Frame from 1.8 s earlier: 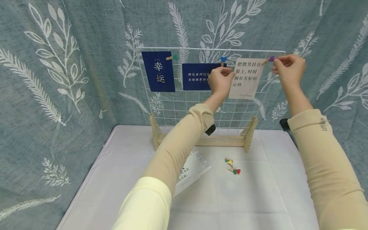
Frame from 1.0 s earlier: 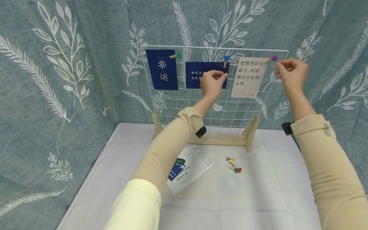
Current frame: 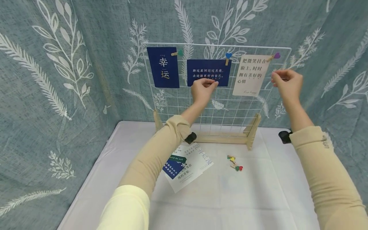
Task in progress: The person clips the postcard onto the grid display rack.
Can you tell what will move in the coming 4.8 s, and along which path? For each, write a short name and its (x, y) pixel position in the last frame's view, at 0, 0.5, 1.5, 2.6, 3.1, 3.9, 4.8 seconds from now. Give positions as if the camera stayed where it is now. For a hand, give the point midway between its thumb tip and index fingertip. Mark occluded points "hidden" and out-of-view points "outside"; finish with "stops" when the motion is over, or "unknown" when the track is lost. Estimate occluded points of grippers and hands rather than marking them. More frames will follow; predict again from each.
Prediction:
left hand: (208, 83) (203, 92) (192, 110) (179, 126) (171, 133) (161, 142) (155, 150)
right hand: (262, 74) (254, 84) (239, 105) (228, 124) (226, 134) (225, 147) (227, 153)

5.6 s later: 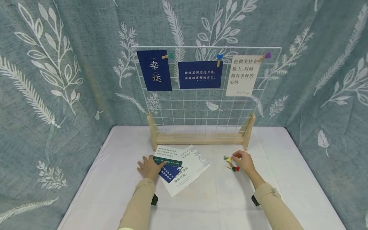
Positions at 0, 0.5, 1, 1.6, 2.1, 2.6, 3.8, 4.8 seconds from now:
white postcard with green stripe: (169, 155) (168, 157) (167, 158) (164, 162) (165, 165) (168, 168) (169, 163) (169, 157)
left hand: (152, 158) (151, 159) (151, 161) (148, 165) (147, 163) (149, 162) (152, 160) (154, 154)
right hand: (224, 156) (223, 156) (224, 156) (223, 157) (220, 156) (219, 156) (216, 159) (216, 159)

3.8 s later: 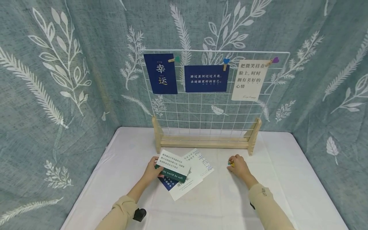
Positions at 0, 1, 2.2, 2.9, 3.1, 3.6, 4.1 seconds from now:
white postcard with green stripe: (173, 166) (174, 159) (173, 151) (170, 140) (171, 137) (169, 134) (170, 131)
left hand: (156, 162) (159, 156) (158, 149) (155, 140) (156, 137) (154, 134) (154, 131)
right hand: (220, 163) (220, 163) (221, 155) (219, 157) (219, 158) (223, 159) (221, 157)

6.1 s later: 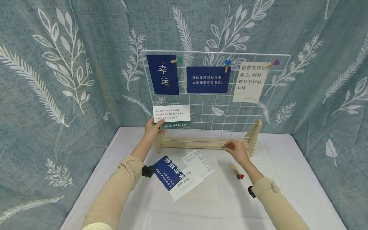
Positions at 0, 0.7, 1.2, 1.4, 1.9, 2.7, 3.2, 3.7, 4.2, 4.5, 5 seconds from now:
white postcard with green stripe: (172, 117) (171, 116) (172, 113) (173, 113) (173, 110) (174, 108) stops
wooden clip with light green heart: (224, 147) (218, 136) (209, 124) (206, 115) (200, 102) (193, 98) stops
left hand: (157, 118) (156, 116) (157, 113) (158, 113) (158, 111) (159, 110) (159, 108) (159, 108) (157, 107) (155, 108) (154, 109)
right hand: (216, 146) (210, 135) (202, 123) (199, 115) (194, 102) (188, 98) stops

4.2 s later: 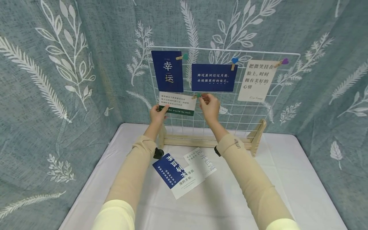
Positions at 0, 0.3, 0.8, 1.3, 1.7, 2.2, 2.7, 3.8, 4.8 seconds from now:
left hand: (160, 104) (158, 105) (156, 107) (160, 111) (160, 110) (158, 109) (157, 110) (158, 113) (166, 128)
right hand: (192, 97) (193, 98) (192, 96) (193, 95) (191, 94) (192, 95) (193, 97) (198, 106) (209, 126)

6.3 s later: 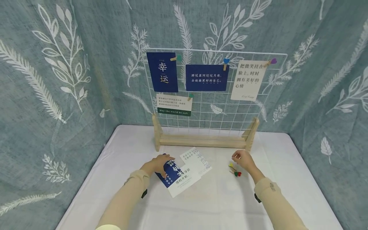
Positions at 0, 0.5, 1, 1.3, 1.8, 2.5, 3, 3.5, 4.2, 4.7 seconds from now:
navy postcard with large white characters: (170, 172) (166, 170) (167, 170) (164, 170) (162, 170) (158, 175) (158, 174) (165, 165) (166, 155) (169, 156)
left hand: (164, 166) (166, 171) (166, 171) (164, 171) (163, 171) (155, 169) (159, 165) (162, 154) (159, 145) (162, 148)

